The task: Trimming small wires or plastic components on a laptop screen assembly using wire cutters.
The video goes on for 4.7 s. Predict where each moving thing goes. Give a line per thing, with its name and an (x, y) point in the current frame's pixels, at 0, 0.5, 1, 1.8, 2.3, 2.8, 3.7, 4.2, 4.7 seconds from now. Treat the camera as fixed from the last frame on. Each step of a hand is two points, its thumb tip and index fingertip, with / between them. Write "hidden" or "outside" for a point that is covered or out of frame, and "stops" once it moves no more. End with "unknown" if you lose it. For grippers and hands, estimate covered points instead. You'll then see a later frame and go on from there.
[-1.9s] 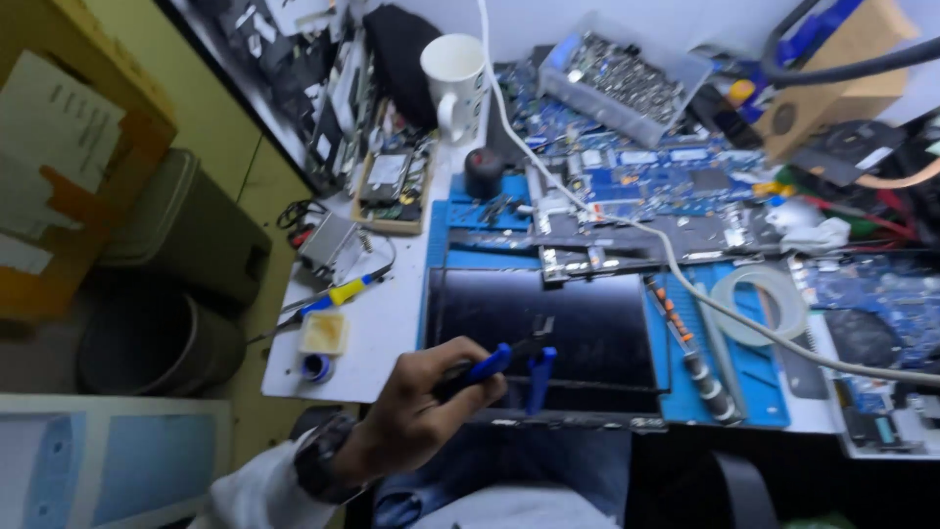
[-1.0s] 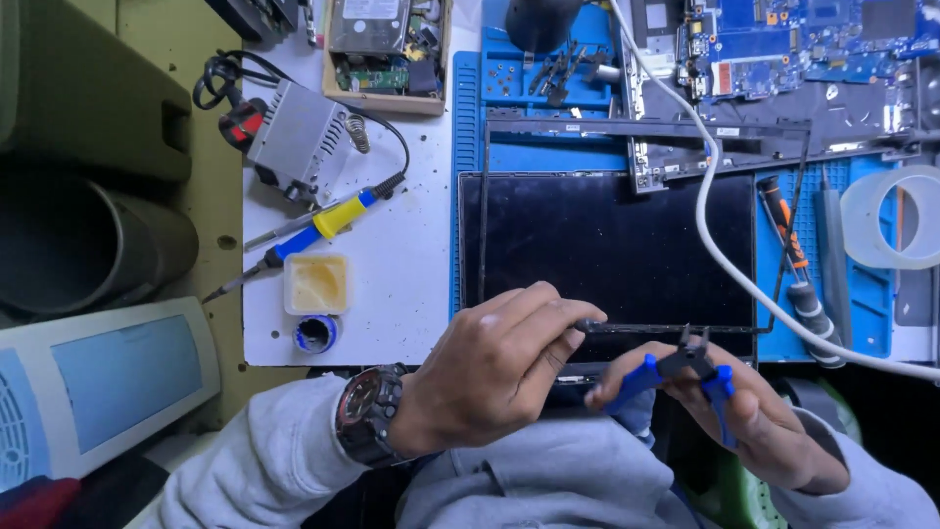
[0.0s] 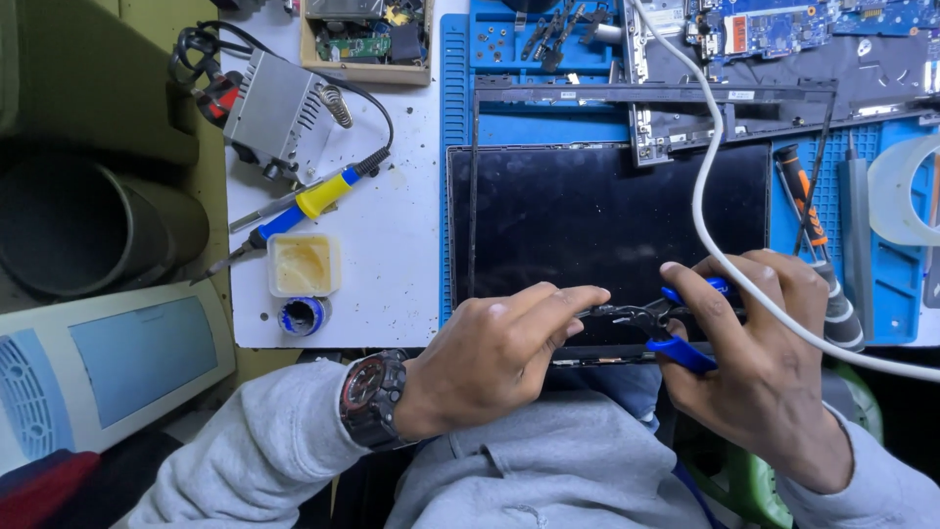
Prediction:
blue-handled wire cutters: (664, 326) (647, 320) (628, 323) (627, 328) (645, 324) (715, 336) (650, 372) (652, 306) (678, 330)
slim metal tweezers: (585, 313) hidden hidden hidden hidden (550, 323) (591, 336) (567, 306) (526, 344)
left hand: (565, 326)/(604, 291) (573, 322)/(591, 285) (554, 332)/(588, 307) (548, 335)/(589, 310) (572, 326)/(595, 296) (583, 317)/(605, 304) (603, 354)/(598, 336) (566, 319)/(584, 308) (577, 386)/(560, 378)
right hand: (674, 328)/(669, 268) (638, 321)/(666, 272) (642, 326)/(640, 278) (643, 310)/(660, 307) (651, 316)/(651, 271) (675, 330)/(684, 279) (603, 395)/(641, 330) (604, 334)/(648, 263) (654, 344)/(644, 280)

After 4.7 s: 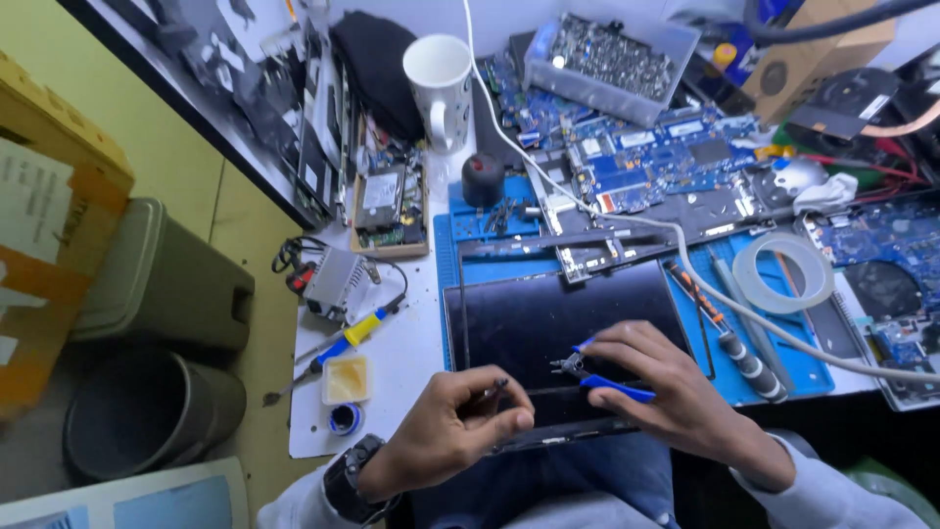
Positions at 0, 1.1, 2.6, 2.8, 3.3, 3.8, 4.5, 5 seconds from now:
blue-handled wire cutters: (590, 370) (590, 392) (612, 383) (497, 524) (495, 474) (589, 402) (599, 409) (578, 407)
slim metal tweezers: (495, 394) (471, 513) (487, 396) (480, 383) (483, 374) (526, 395) (479, 449) (468, 362)
left hand: (532, 418)/(524, 419) outside (502, 394)/(513, 384) (502, 381)/(506, 369) (492, 381)/(502, 354) (544, 405)/(534, 392) (521, 416)/(528, 380) (510, 364)/(529, 361)
right hand: (595, 397)/(581, 355) outside/(655, 514) (631, 450)/(616, 366) outside/(509, 485) (504, 490)/(484, 419) (575, 442)/(582, 360) (574, 426)/(552, 373) (581, 428)/(574, 356)

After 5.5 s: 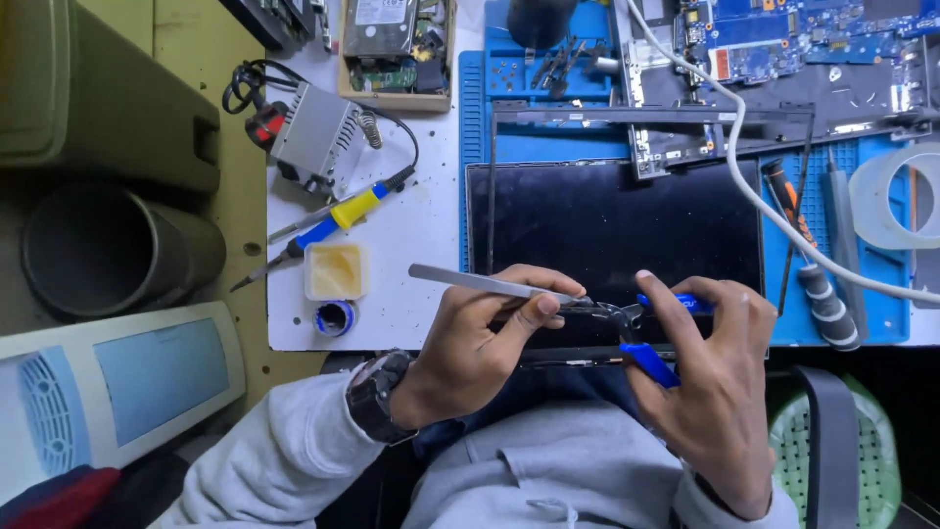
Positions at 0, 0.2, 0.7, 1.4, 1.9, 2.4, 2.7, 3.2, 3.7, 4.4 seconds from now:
blue-handled wire cutters: (637, 334) (631, 331) (615, 332) (617, 332) (611, 326) (602, 330) (602, 341) (600, 339) (597, 340) (625, 356)
slim metal tweezers: (496, 287) (492, 281) (489, 284) (493, 260) (500, 267) (489, 243) (500, 258) (506, 277) (507, 267) (477, 252)
left hand: (555, 297)/(579, 297) (544, 293)/(570, 297) (537, 301)/(559, 302) (553, 278)/(571, 292) (552, 292)/(565, 287) (533, 290)/(548, 302) (543, 305)/(550, 314) (559, 312)/(561, 309) (562, 310)/(560, 308) (539, 298)/(543, 301)
right hand: (633, 350)/(643, 275) (623, 348)/(631, 269) (608, 347)/(606, 274) (631, 328)/(628, 288) (639, 324)/(616, 307) (617, 317)/(605, 306) (606, 337)/(603, 298) (601, 353)/(600, 296) (623, 328)/(607, 317) (625, 368)/(596, 300)

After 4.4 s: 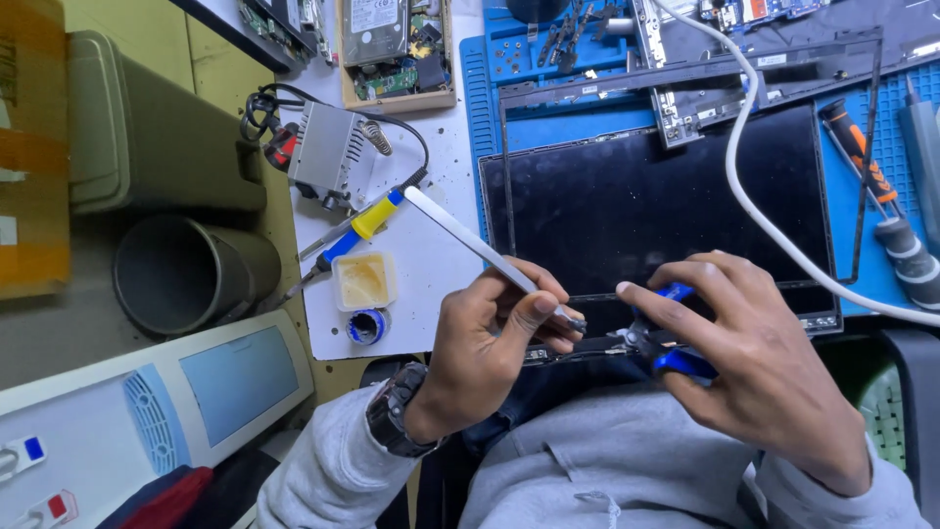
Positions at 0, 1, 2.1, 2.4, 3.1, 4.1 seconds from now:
blue-handled wire cutters: (656, 342) (640, 337) (643, 338) (634, 336) (633, 342) (590, 375)
slim metal tweezers: (488, 256) (490, 257) (504, 256) (508, 255) (506, 252) (412, 253)
left hand: (553, 297)/(561, 297) (546, 297)/(566, 304) (558, 296)/(576, 307) (567, 297)/(580, 311) (568, 297)/(572, 301) (408, 261)/(458, 316)
right hand: (658, 354)/(619, 288) (659, 362)/(620, 280) (646, 360)/(630, 277) (648, 361)/(623, 280) (654, 325)/(635, 295) (559, 411)/(593, 340)

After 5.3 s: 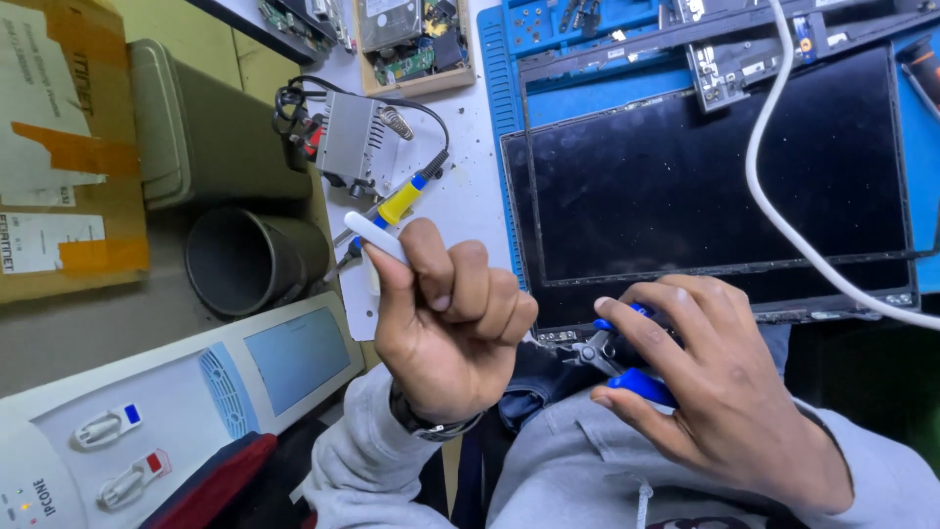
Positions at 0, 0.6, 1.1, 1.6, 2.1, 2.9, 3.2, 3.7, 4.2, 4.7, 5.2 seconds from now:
slim metal tweezers: (391, 245) (424, 250) (427, 244) (533, 224) (532, 208) (449, 231) (449, 234) (448, 237) (443, 239) (398, 244) (435, 242)
left hand: (377, 253)/(439, 302) (412, 255)/(466, 305) (417, 249)/(466, 301) (511, 232)/(536, 301) (516, 218)/(544, 286) (429, 232)/(482, 291) (428, 234)/(486, 294) (427, 240)/(486, 299) (425, 241)/(483, 297) (388, 246)/(448, 304) (416, 245)/(475, 304)
right hand: (598, 399)/(601, 309) (593, 399)/(586, 314) (582, 393)/(609, 335) (588, 385)/(618, 336) (605, 382)/(633, 329) (601, 400)/(596, 321) (603, 398)/(596, 321) (602, 393)/(590, 322) (596, 394)/(615, 335) (606, 398)/(624, 320) (599, 398)/(598, 316)

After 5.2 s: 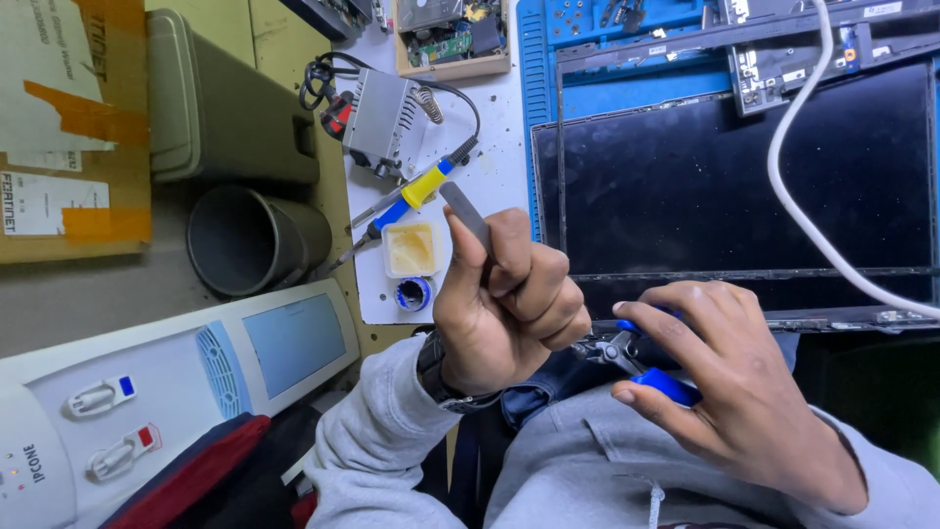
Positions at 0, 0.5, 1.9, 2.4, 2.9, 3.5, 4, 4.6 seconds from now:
blue-handled wire cutters: (634, 361) (628, 360) (647, 362) (674, 342) (736, 240) (763, 233) stops
slim metal tweezers: (473, 222) (483, 225) (635, 216) (503, 213) (547, 296) (854, 287) outside (750, 365)
left hand: (456, 223)/(508, 287) (464, 227)/(517, 291) (618, 220)/(612, 297) (478, 217)/(523, 278) (522, 214)/(596, 240) (815, 284)/(851, 267) outside (758, 399)/(763, 328)
right hand: (616, 392)/(619, 312) (610, 392)/(614, 307) (617, 385)/(657, 337) (638, 366)/(670, 292) (700, 253)/(746, 194) outside outside (769, 395)/(748, 377)

